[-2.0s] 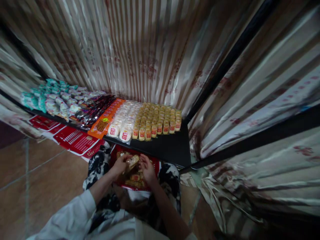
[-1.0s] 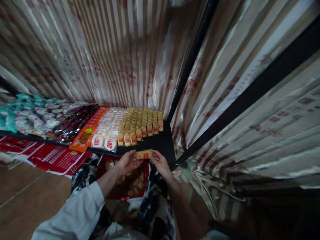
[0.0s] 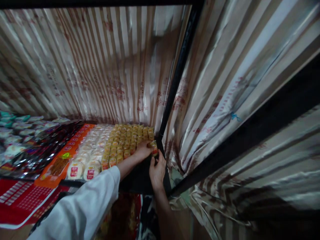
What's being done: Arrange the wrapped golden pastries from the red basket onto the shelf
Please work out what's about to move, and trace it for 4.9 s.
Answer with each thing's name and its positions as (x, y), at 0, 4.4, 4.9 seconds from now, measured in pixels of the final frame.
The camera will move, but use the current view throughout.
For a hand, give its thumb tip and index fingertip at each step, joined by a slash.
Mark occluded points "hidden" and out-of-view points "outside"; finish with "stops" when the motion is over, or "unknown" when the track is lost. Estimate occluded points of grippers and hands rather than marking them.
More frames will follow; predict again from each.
wrapped golden pastry with red label: (154, 148) (157, 133) (157, 133)
left hand: (154, 148)/(154, 145) (96, 198)/(95, 196) (98, 202)/(102, 200)

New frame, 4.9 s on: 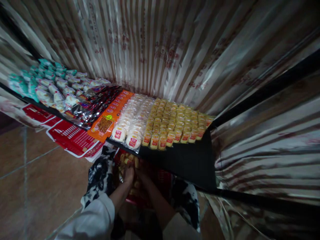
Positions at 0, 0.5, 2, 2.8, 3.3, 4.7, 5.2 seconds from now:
wrapped golden pastry with red label: hidden (151, 179) (203, 148) (201, 137) (201, 138) (210, 126) (210, 126)
left hand: (134, 166)/(136, 165) (142, 176)/(142, 168) (207, 150)/(207, 142) (218, 123)/(219, 119) (214, 125)/(217, 123) (135, 178)/(138, 176) (131, 168)/(134, 163)

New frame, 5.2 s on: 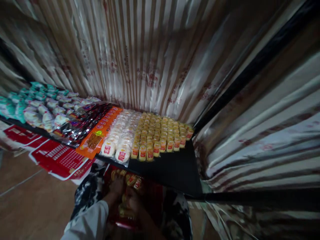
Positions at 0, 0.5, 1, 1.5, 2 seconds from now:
wrapped golden pastry with red label: hidden hidden (141, 188) (165, 176) (195, 146)
left hand: (122, 184)/(125, 179) (124, 181)/(128, 177) (142, 187)/(140, 187) (171, 174)/(163, 170) (195, 141)/(195, 134)

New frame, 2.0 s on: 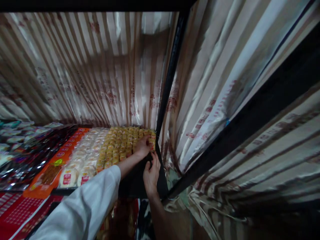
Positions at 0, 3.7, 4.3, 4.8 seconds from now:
wrapped golden pastry with red label: (151, 147) (153, 141) stops
wrapped golden pastry with red label: hidden hidden (105, 221) (123, 198)
right hand: (150, 163)/(151, 153) (105, 223)/(107, 221) (112, 219)/(115, 217) (130, 202)/(133, 197)

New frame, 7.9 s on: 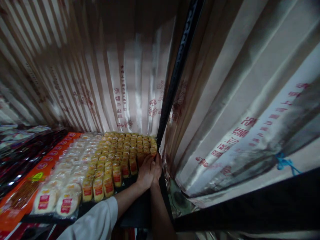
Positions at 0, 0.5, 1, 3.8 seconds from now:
left hand: (155, 163)/(159, 156) (158, 164)/(162, 154) (157, 168)/(159, 159) outside

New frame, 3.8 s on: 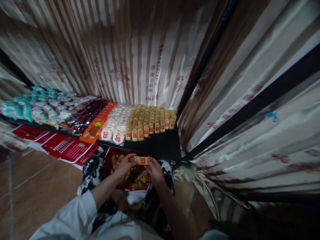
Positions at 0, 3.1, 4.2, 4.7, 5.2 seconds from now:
wrapped golden pastry with red label: (142, 160) (174, 125) stops
left hand: (139, 162)/(137, 155) (175, 134)/(179, 130) (129, 177)/(130, 177) (127, 177)/(128, 178) unknown

